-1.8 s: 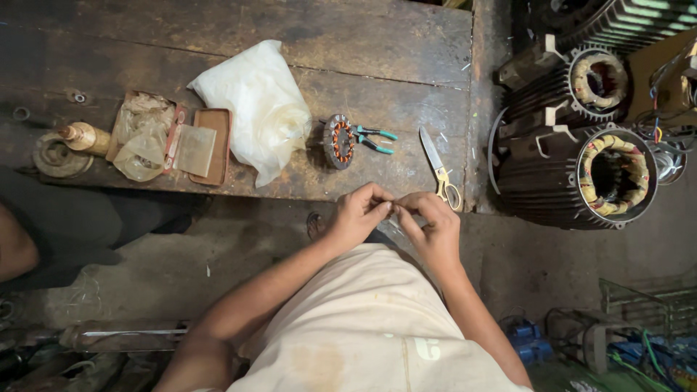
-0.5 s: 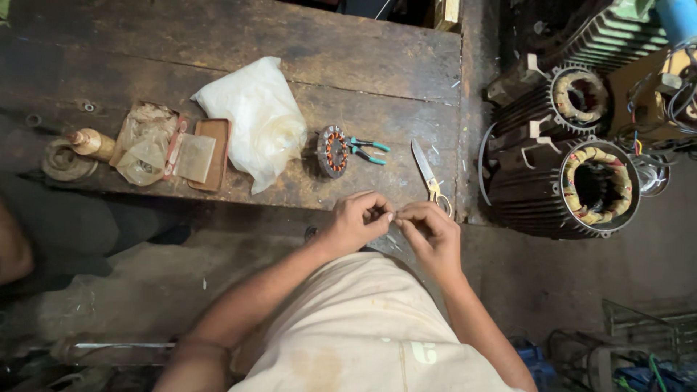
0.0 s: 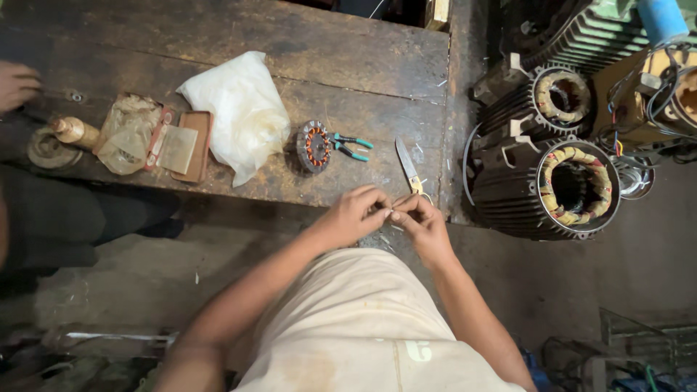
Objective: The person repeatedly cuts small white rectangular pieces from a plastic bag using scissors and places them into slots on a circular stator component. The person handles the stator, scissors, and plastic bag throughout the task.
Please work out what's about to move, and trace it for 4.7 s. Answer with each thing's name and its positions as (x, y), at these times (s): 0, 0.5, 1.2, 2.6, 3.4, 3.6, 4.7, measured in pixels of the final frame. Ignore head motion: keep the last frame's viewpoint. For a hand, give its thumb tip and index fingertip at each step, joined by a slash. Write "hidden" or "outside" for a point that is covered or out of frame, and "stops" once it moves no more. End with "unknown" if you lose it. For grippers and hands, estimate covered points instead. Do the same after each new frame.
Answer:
gold-handled scissors: (414, 180) (410, 195) (385, 186) (395, 178) (397, 169) stops
small copper-wound stator: (314, 147) (314, 147) (314, 147) (314, 147) (314, 147) (311, 146) (328, 169)
small white plastic piece: (391, 211) (359, 180) (362, 182) hidden (342, 185) (345, 177) hidden
left hand: (384, 215)/(382, 207) (359, 205)/(359, 196) (352, 207)/(363, 189) (362, 192)/(367, 185) (332, 179)/(328, 170) (315, 157)/(283, 114) (329, 193)/(318, 136)
right hand: (393, 215)/(398, 215) (415, 218)/(408, 210) (373, 177)/(378, 169) (388, 192)/(392, 175) (347, 193)/(350, 182) (350, 182)/(353, 174) (315, 168)/(317, 158)

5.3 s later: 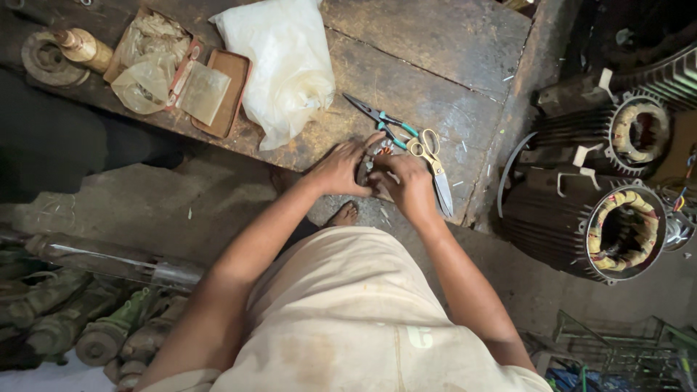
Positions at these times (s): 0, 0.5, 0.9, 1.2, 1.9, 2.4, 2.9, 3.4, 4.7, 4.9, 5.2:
gold-handled scissors: (437, 168) (437, 168) (437, 168) (437, 168) (437, 168) (446, 173) (433, 198) (429, 198) (431, 223) stops
small copper-wound stator: (372, 161) (373, 163) (402, 171) (411, 168) (375, 135) stops
small white plastic piece: hidden hidden hidden hidden hidden hidden hidden (319, 107) (484, 217) stops
left hand: (370, 194)/(380, 130) (372, 197)/(379, 128) (395, 193)/(394, 136) (405, 176)/(402, 137) (328, 97)/(325, 92) (312, 104)/(311, 104) (311, 106)/(310, 107) (320, 111)/(316, 100) (480, 226)/(484, 205) stops
right hand: (372, 177)/(377, 162) (375, 167)/(381, 159) (402, 185)/(410, 174) (411, 186)/(420, 176) (380, 168)/(392, 147) (441, 183)/(446, 172) (440, 225)/(445, 214) (433, 241)/(440, 223) (448, 312)/(430, 283) (438, 304)/(431, 283) (432, 295)/(439, 290)

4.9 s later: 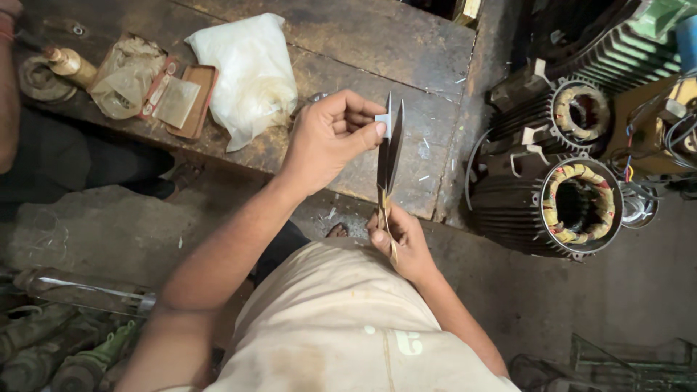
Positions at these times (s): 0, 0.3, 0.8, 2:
small white plastic piece: (382, 124) (383, 127) (385, 132) (375, 149)
left hand: (380, 130)/(381, 117) (379, 132)/(381, 119) (381, 136)/(385, 121) (368, 154)/(369, 143)
right hand: (373, 235)/(373, 228) (371, 234)/(383, 235) (374, 236)/(394, 240) (388, 215)/(399, 227)

